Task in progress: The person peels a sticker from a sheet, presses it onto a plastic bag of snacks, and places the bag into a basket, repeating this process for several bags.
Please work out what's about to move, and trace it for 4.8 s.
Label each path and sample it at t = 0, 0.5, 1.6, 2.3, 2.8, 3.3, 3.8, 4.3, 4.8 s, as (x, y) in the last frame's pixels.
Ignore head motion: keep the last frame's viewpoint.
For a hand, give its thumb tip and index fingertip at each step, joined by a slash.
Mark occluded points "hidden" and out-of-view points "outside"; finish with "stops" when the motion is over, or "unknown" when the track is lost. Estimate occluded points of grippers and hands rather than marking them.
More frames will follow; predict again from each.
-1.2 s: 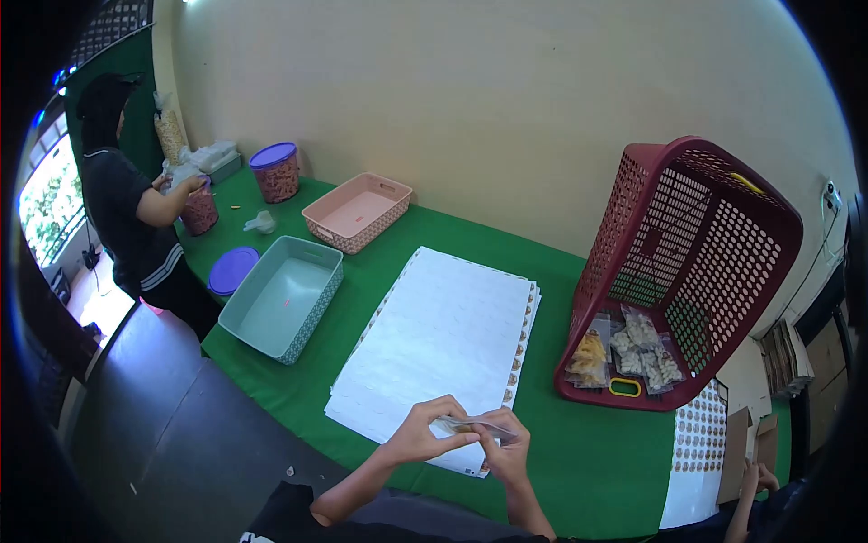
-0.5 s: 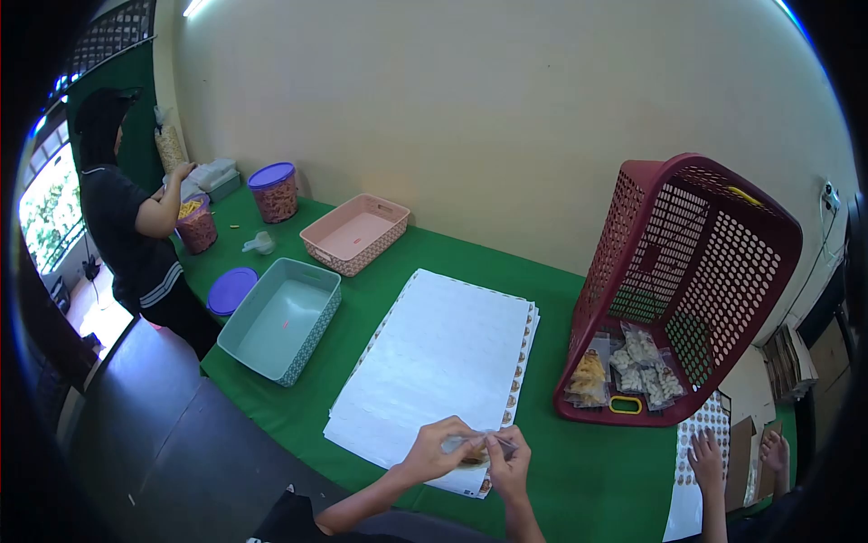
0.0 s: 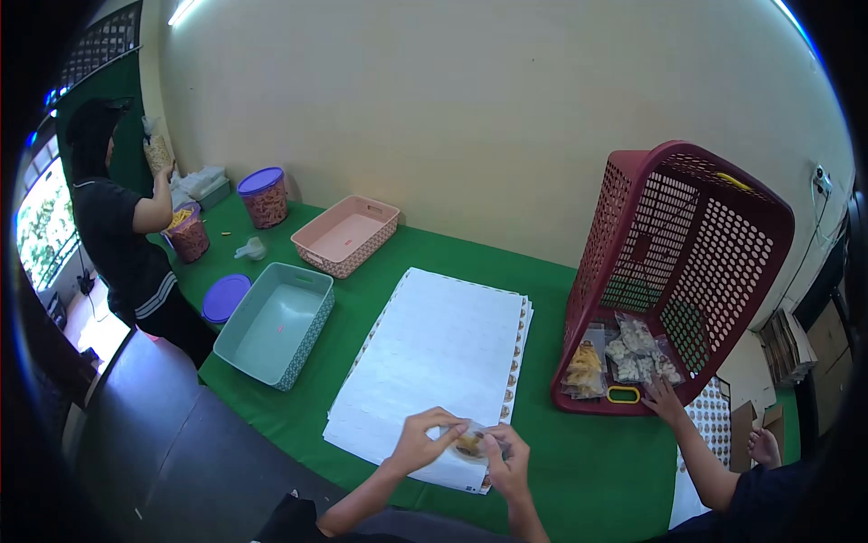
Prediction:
clear bag of yellow snacks: (471, 440) (467, 436) (491, 448) (492, 445) (488, 439) (462, 418) (480, 444) (478, 464) (490, 467)
small round sticker: hidden hidden hidden hidden hidden (475, 428) (480, 444) (475, 472) hidden
left hand: (463, 431)/(466, 423) (455, 421)/(451, 410) (483, 442)/(488, 437) (487, 455)/(478, 429) (481, 442)/(479, 432) (475, 438)/(469, 416) (476, 440)/(471, 439) (478, 450)/(482, 439) (481, 461)/(479, 461)
right hand: (487, 437)/(485, 436) (491, 441)/(485, 432) (503, 445)/(509, 442) (534, 428)/(534, 428) (492, 437)/(493, 430) (483, 445)/(488, 424) (488, 439)/(482, 447) (483, 469)/(486, 462) (496, 463)/(500, 464)

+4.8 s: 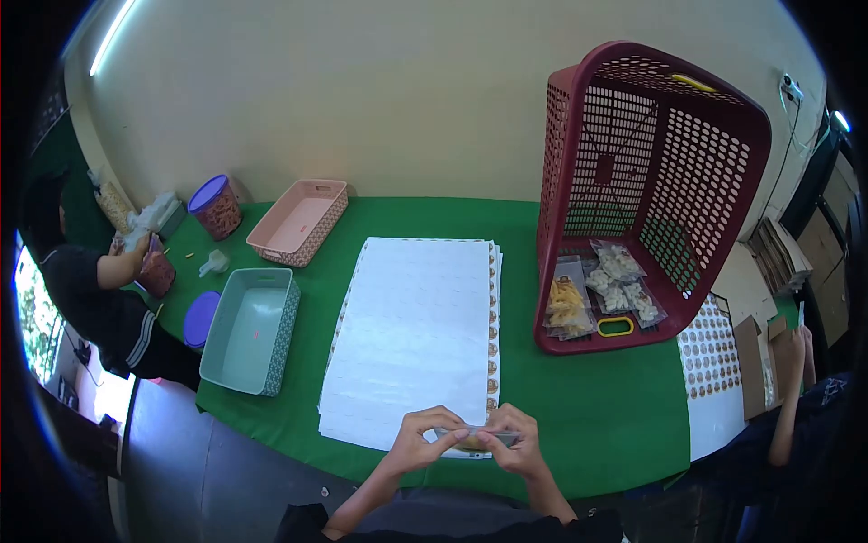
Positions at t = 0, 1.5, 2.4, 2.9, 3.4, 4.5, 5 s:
clear bag of yellow snacks: (475, 438) (470, 408) (570, 285) (569, 293) stops
small round sticker: hidden (474, 405) (570, 283) hidden hidden hidden hidden
empty white sticker backing sheet: (412, 337) (412, 337) (412, 337) (412, 337) (415, 341) (415, 335) (399, 412)
left hand: (464, 433)/(463, 433) (467, 402)/(459, 411) (345, 419)/(315, 405) (354, 416)/(320, 406) (353, 416)/(319, 406) (285, 469)/(277, 449) (298, 471)/(295, 454)
right hand: (481, 433)/(486, 433) (482, 408)/(481, 397) (584, 284)/(602, 281) (481, 439)/(500, 421) (465, 446)/(487, 444) (389, 414)/(396, 405) (444, 526)/(462, 507)

